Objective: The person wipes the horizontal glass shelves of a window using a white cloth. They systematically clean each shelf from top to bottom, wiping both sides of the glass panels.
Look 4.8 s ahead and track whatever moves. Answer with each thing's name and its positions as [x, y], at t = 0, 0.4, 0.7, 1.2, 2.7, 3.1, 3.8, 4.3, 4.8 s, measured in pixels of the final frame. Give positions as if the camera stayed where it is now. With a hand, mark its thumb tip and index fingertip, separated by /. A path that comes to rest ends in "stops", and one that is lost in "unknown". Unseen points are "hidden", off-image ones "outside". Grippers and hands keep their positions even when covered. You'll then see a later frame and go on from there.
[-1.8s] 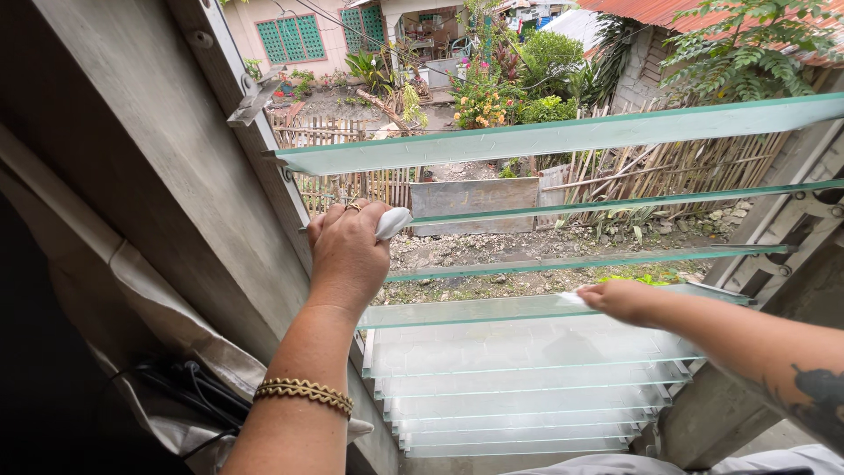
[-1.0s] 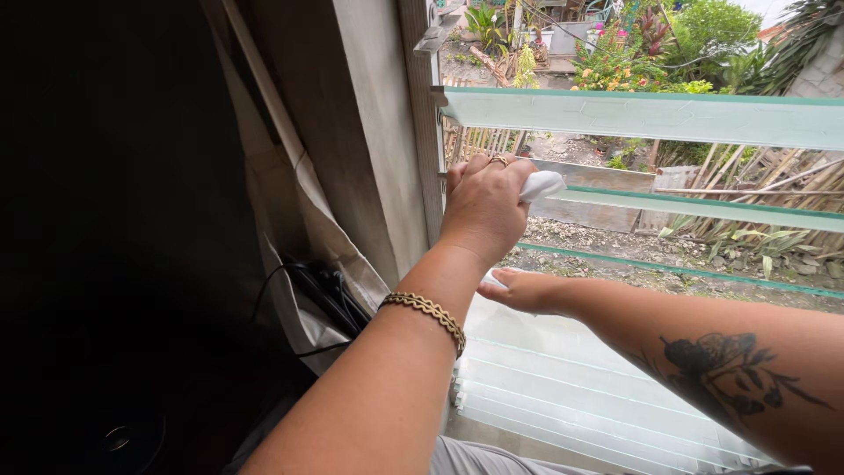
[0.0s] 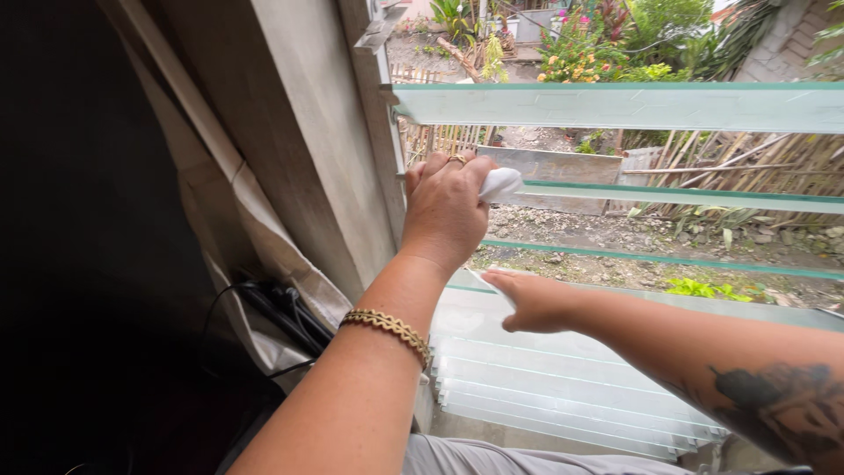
thin white wiping cloth: [493, 288] [780, 311] [638, 295] [818, 320] [745, 302] [734, 308] [712, 324] [661, 316] [621, 308]
right hand: [511, 326]/[486, 272] [791, 353]/[768, 301] [625, 333]/[612, 289] [789, 361]/[778, 303] [756, 303]/[758, 307] [736, 306]/[740, 305] [695, 314]/[681, 300] [650, 309]/[642, 298] [615, 308]/[605, 293]

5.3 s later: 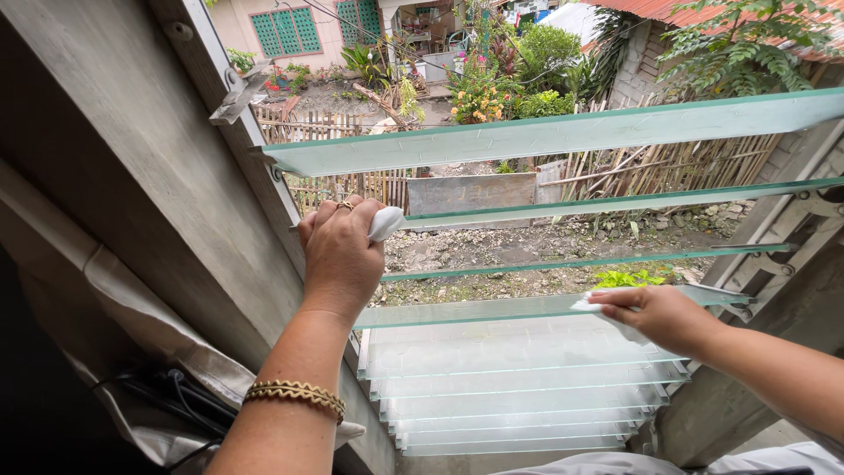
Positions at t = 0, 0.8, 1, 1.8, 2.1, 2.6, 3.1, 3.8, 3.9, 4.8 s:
wadded white cloth: [385, 223] [384, 222] [385, 222] [462, 277] stops
thin white wiping cloth: [609, 311] [685, 293] [701, 292] [678, 296] [683, 292] [632, 299] [711, 290] [699, 299] [674, 306] [542, 318]
left hand: [380, 230]/[384, 217] [377, 230]/[385, 216] [378, 229]/[391, 211] [437, 283]/[465, 254] [434, 285]/[461, 265] [436, 281]/[461, 265] [438, 279]/[462, 266] [437, 283]/[461, 264] stops
right hand: [599, 313]/[592, 303] [663, 296]/[657, 289] [669, 298]/[657, 289] [681, 307]/[668, 294] [667, 304]/[650, 291] [615, 312]/[595, 295] [731, 292]/[714, 276] [708, 300]/[683, 293] [673, 302]/[647, 295] [577, 315]/[545, 308]

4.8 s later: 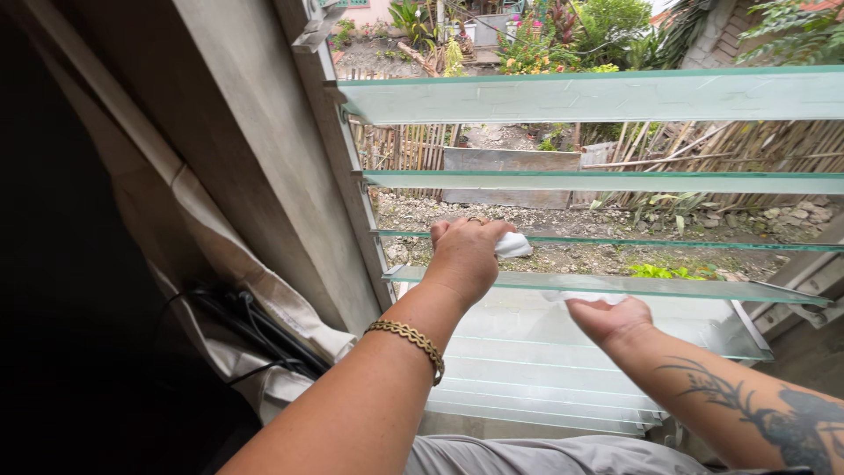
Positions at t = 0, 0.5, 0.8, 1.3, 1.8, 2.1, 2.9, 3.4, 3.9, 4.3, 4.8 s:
thin white wiping cloth: [583, 297] [597, 291] [767, 325] [713, 285] [677, 300] [713, 293] [690, 292] [634, 293] [571, 277] [615, 285] [593, 286]
right hand: [622, 298]/[588, 288] [624, 298]/[593, 287] [796, 318]/[773, 311] [659, 291]/[662, 281] [669, 279]/[659, 282] [694, 274]/[704, 293] [681, 278]/[673, 276] [623, 277]/[617, 282] [575, 275]/[573, 279] [620, 278]/[608, 278] [589, 277]/[588, 283]

